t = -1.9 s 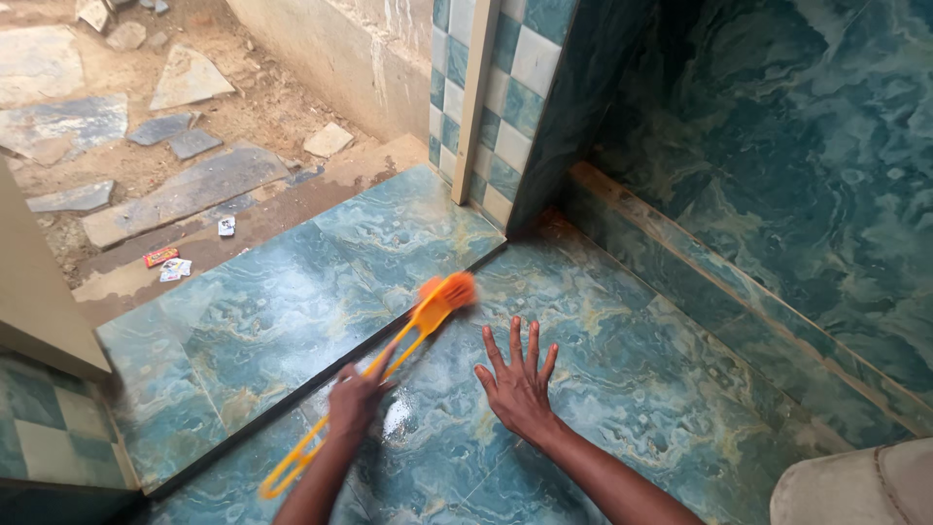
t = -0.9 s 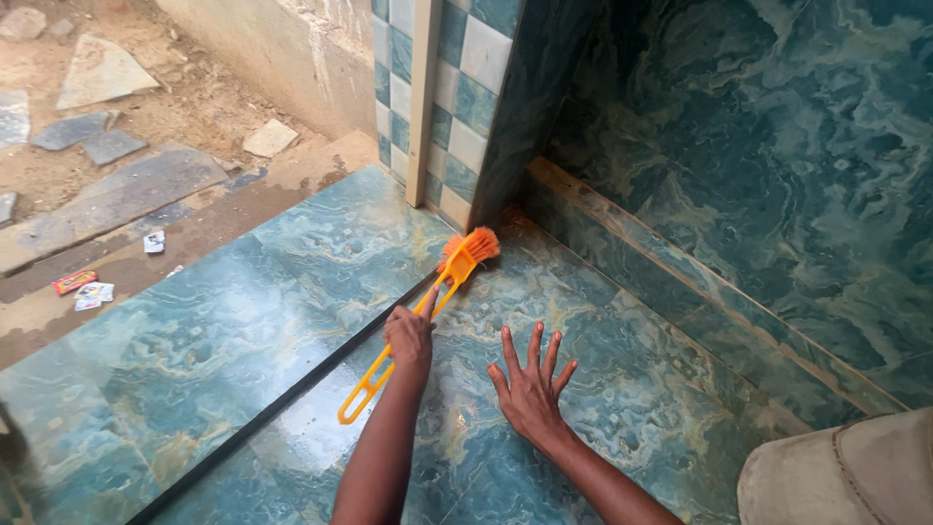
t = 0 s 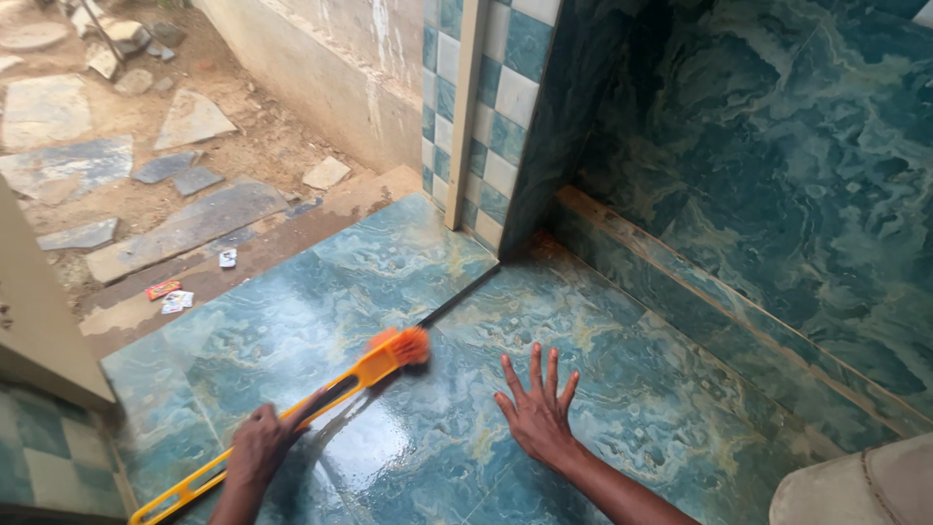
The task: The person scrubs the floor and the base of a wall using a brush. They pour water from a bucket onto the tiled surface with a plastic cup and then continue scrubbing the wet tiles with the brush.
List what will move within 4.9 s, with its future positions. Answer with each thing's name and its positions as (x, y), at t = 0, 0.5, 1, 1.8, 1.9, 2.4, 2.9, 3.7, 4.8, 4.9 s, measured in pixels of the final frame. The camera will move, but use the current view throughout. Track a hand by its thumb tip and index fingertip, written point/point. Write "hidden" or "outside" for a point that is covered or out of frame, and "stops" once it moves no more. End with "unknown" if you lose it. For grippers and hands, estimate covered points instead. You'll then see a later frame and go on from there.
orange long-handled scrub brush: (324, 401) (457, 321) (370, 383) (350, 390) (380, 371) (459, 324) (326, 404) (408, 353) (264, 436) (280, 427)
left hand: (306, 427)/(318, 389) (462, 340)/(462, 303) (358, 411)/(370, 369) (339, 418)/(351, 377) (371, 401)/(380, 359) (438, 344)/(462, 308) (309, 434)/(324, 398) (374, 370)/(380, 352) (196, 463)/(217, 434) (215, 452)/(236, 424)
right hand: (498, 396)/(503, 357) (534, 400)/(541, 366) (514, 403)/(518, 368) (517, 400)/(522, 362) (525, 395)/(532, 359) (550, 399)/(562, 364) (488, 395)/(493, 357) (530, 412)/(535, 378) (475, 413)/(476, 371) (487, 412)/(490, 372)

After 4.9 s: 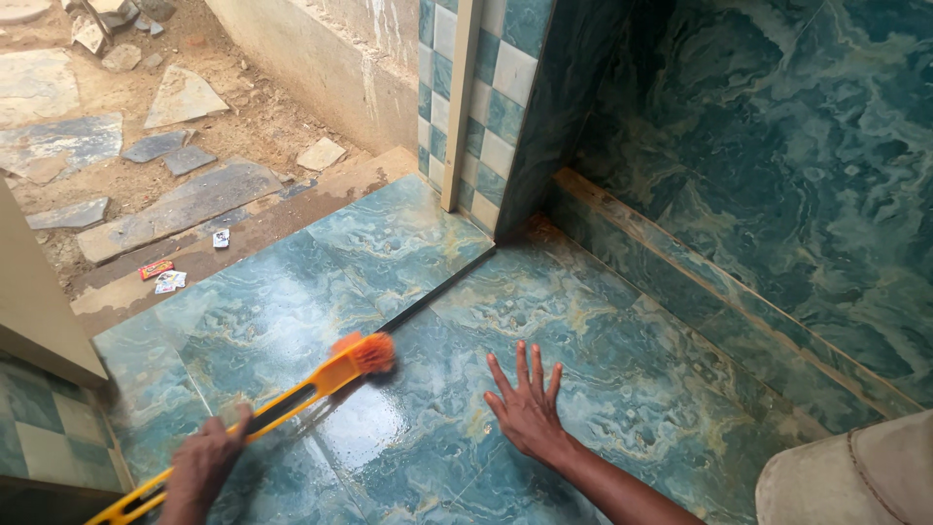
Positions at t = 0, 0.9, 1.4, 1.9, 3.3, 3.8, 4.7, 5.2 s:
orange long-handled scrub brush: (280, 408) (465, 314) (375, 408) (481, 345) (452, 394) (472, 404) (526, 366) (534, 336)
left hand: (215, 433)/(236, 405) (446, 337)/(442, 317) (355, 442)/(348, 416) (471, 368)/(456, 350) (431, 416)/(429, 389) (455, 436)/(450, 404) (508, 395)/(504, 367) (516, 356)/(511, 336)
right hand: (488, 396)/(491, 356) (563, 394)/(572, 364) (517, 390)/(522, 356) (563, 395)/(571, 364) (537, 369)/(547, 339) (555, 372)/(565, 343) (621, 378)/(635, 355) (621, 377)/(636, 355)

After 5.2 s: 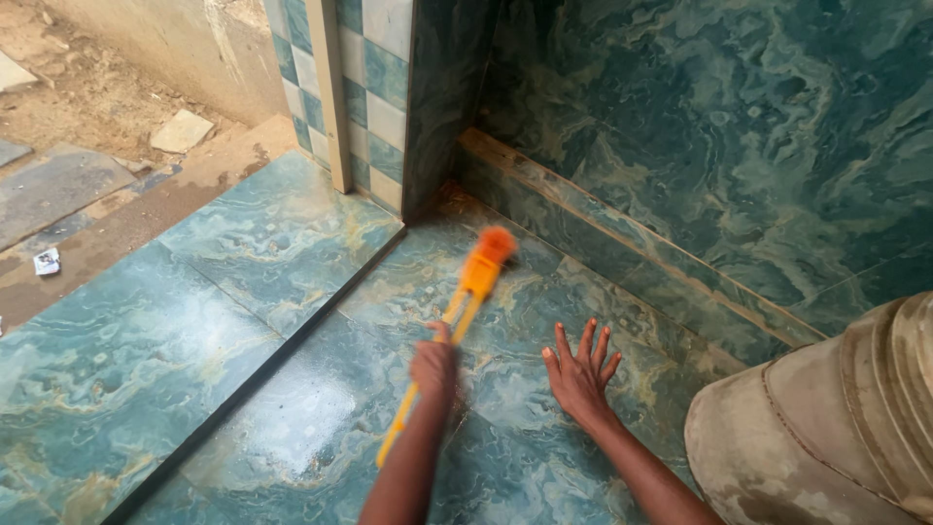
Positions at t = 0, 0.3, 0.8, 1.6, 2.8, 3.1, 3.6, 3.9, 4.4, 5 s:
orange long-handled scrub brush: (455, 321) (362, 319) (186, 431) (338, 328) (378, 331) (445, 426) (293, 396) (451, 442) (333, 371) (502, 404)
left hand: (438, 345)/(430, 325) (340, 349)/(333, 329) (123, 463)/(136, 435) (313, 354)/(308, 331) (364, 365)/(353, 340) (409, 452)/(414, 419) (270, 435)/(261, 408) (424, 479)/(426, 446) (315, 406)/(305, 381) (470, 428)/(473, 401)
right hand: (546, 354)/(558, 327) (533, 353)/(546, 326) (471, 352)/(481, 318) (490, 358)/(501, 325) (520, 364)/(532, 333) (530, 357)/(539, 327) (516, 360)/(525, 326) (531, 357)/(545, 323) (579, 385)/(596, 348) (586, 436)/(603, 397)

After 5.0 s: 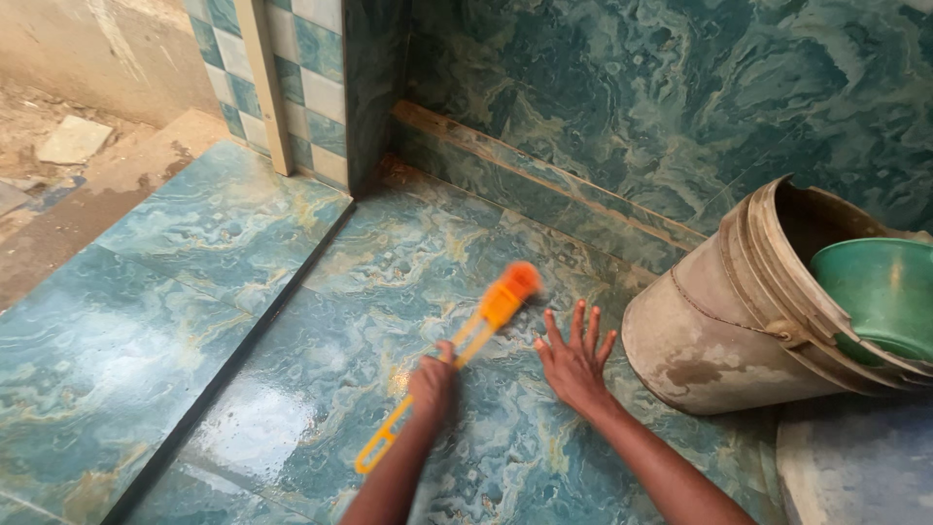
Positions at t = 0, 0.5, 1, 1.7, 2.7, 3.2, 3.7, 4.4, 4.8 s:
orange long-handled scrub brush: (465, 344) (389, 290) (501, 330) (509, 371) (580, 322) (458, 289) (503, 379) (527, 369) (519, 333)
left hand: (441, 371)/(439, 347) (377, 310)/(365, 296) (473, 347)/(476, 327) (487, 393)/(484, 371) (561, 343)/(555, 325) (442, 306)/(434, 296) (483, 407)/(475, 390) (506, 392)/(502, 379) (501, 341)/(496, 332)
right hand: (539, 345)/(548, 312) (556, 373)/(566, 340) (593, 381)/(604, 349) (615, 351)/(628, 320) (606, 355)/(613, 321) (584, 352)/(589, 319) (558, 346)/(566, 310) (787, 227)/(830, 182) (807, 270)/(842, 233)

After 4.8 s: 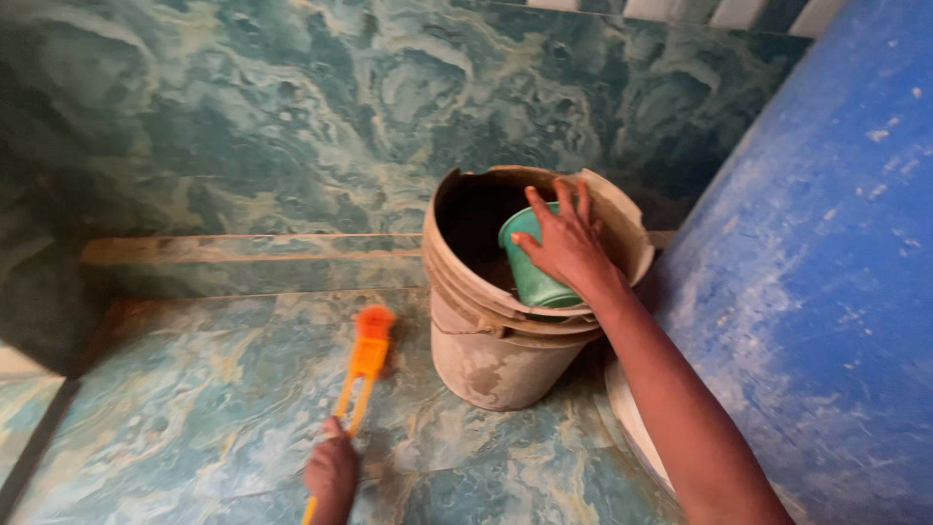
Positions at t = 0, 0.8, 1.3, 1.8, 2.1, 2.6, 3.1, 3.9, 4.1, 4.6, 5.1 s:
orange long-handled scrub brush: (350, 408) (344, 409) (234, 483) (360, 430) (367, 394) (193, 459) (310, 413) outside outside (320, 480) (249, 438)
green plastic mug: (539, 262) (544, 260) (436, 236) (377, 395) (399, 375) (382, 394) (395, 410) (345, 412) (368, 422) (370, 448) (372, 380)
left hand: (334, 427)/(323, 422) (335, 438)/(325, 435) (226, 519)/(207, 519) (350, 467)/(335, 460) (363, 418)/(352, 417) (203, 489)/(188, 492) (311, 443)/(299, 439) outside outside (319, 511)/(308, 510) (248, 467)/(237, 468)
right hand: (518, 241)/(532, 194) (530, 256)/(547, 233) (462, 233)/(499, 209) (384, 387)/(399, 364) (406, 352)/(421, 337) (395, 389)/(409, 374) (400, 397)/(418, 381) (357, 392)/(374, 376) (381, 397)/(392, 382) (356, 412)/(359, 395) (379, 366)/(391, 356)

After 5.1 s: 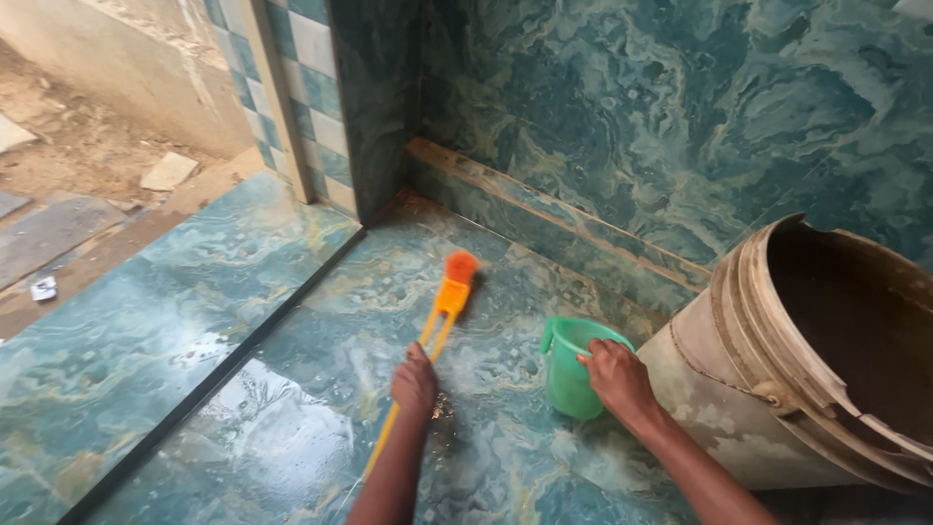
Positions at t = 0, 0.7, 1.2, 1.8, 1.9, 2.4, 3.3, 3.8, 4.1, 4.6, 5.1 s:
orange long-handled scrub brush: (430, 340) (284, 400) (419, 404) (479, 378) (481, 381) (417, 395) (489, 370) (414, 391) (520, 372) (415, 392) (525, 330)
green plastic mug: (580, 367) (597, 357) stops
left hand: (418, 360)/(411, 355) (285, 444)/(272, 442) (420, 444)/(408, 435) (450, 432)/(435, 420) (371, 412)/(367, 402) (281, 356)/(293, 325) (325, 372)/(324, 335) (346, 346)/(333, 309) (359, 356)/(356, 319) (322, 346)/(313, 311) (319, 355)/(310, 322)
right hand: (580, 357)/(594, 355) (579, 371)/(588, 366) (466, 403)/(481, 381) (467, 399)/(493, 357) (472, 403)/(488, 360) (414, 412)/(429, 400) (483, 381)/(498, 350) (419, 410)/(431, 365) (512, 388)/(534, 356) (415, 418)/(426, 373) (515, 337)/(535, 317)

